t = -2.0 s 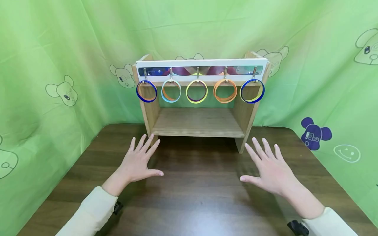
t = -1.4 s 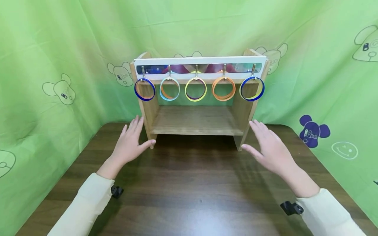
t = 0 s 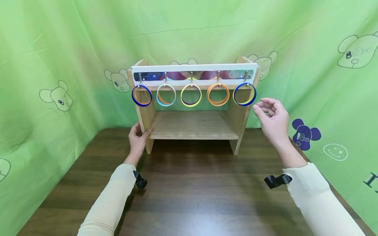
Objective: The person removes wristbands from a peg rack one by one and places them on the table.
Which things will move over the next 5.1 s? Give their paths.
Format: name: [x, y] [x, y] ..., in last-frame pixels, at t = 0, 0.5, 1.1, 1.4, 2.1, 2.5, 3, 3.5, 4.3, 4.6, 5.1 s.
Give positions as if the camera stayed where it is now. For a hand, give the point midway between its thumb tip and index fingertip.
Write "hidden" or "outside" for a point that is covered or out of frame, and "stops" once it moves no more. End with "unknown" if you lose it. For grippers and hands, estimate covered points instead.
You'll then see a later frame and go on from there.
dark blue wristband: [245, 94] [245, 94] [245, 94] [245, 94] [245, 94] [247, 94] [248, 93] [248, 93] [226, 121] [218, 132] [199, 148]
right hand: [266, 103] [266, 100] [260, 98] [260, 99] [260, 99] [264, 97] [266, 93] [267, 92] [246, 119] [236, 129] [216, 145]

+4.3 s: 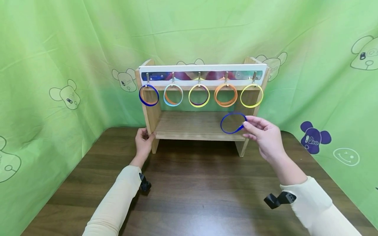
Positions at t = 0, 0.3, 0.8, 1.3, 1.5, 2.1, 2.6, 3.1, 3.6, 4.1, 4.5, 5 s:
dark blue wristband: [233, 123] [225, 133] [206, 149] [190, 163] [184, 165] [175, 167] [171, 165] stops
right hand: [254, 121] [244, 130] [223, 147] [208, 161] [202, 163] [192, 166] [188, 164] [187, 164] [187, 164] [187, 165] [188, 164] [196, 160]

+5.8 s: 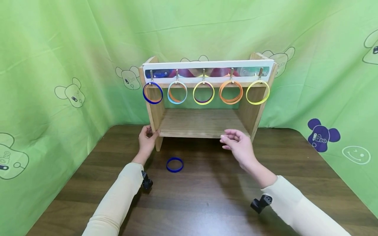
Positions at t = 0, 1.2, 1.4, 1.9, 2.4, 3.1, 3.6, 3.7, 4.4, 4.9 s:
yellow wristband: [258, 92] [258, 92] [258, 93] [259, 92] [261, 90] [262, 92] [247, 106] [243, 109] [217, 136] [207, 147]
right hand: [232, 134] [269, 104] [268, 102] [269, 100] [270, 98] [272, 100] [260, 113] [257, 116] [234, 138] [225, 148]

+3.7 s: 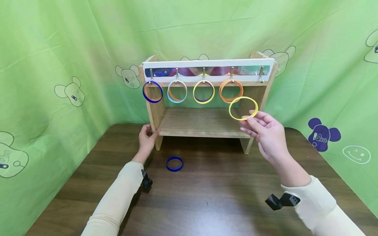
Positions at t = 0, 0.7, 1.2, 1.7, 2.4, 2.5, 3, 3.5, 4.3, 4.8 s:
yellow wristband: [243, 108] [217, 135] [207, 146] [199, 154] [192, 162] stops
right hand: [258, 115] [234, 137] [225, 147] [217, 154] [209, 162] stops

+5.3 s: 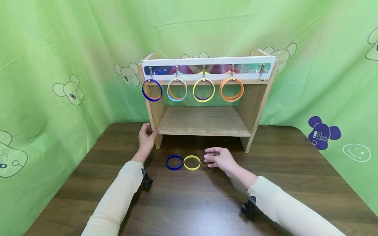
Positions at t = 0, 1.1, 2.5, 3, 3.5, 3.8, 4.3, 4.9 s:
orange wristband: [232, 90] [232, 90] [232, 89] [231, 89] [233, 87] [232, 86] [227, 92] [220, 121]
right hand: [215, 154] [238, 114] [247, 96] [249, 94] [251, 90] [251, 90] [248, 97] [241, 123]

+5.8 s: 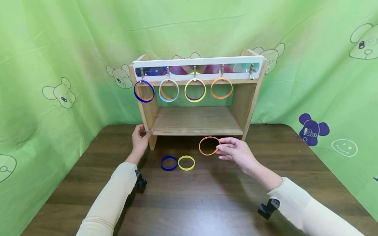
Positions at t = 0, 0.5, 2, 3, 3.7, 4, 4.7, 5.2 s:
orange wristband: [209, 146] [209, 154] [205, 162] stops
right hand: [228, 145] [226, 152] [222, 160] [222, 161] [223, 159] [224, 151] [227, 126] [232, 104]

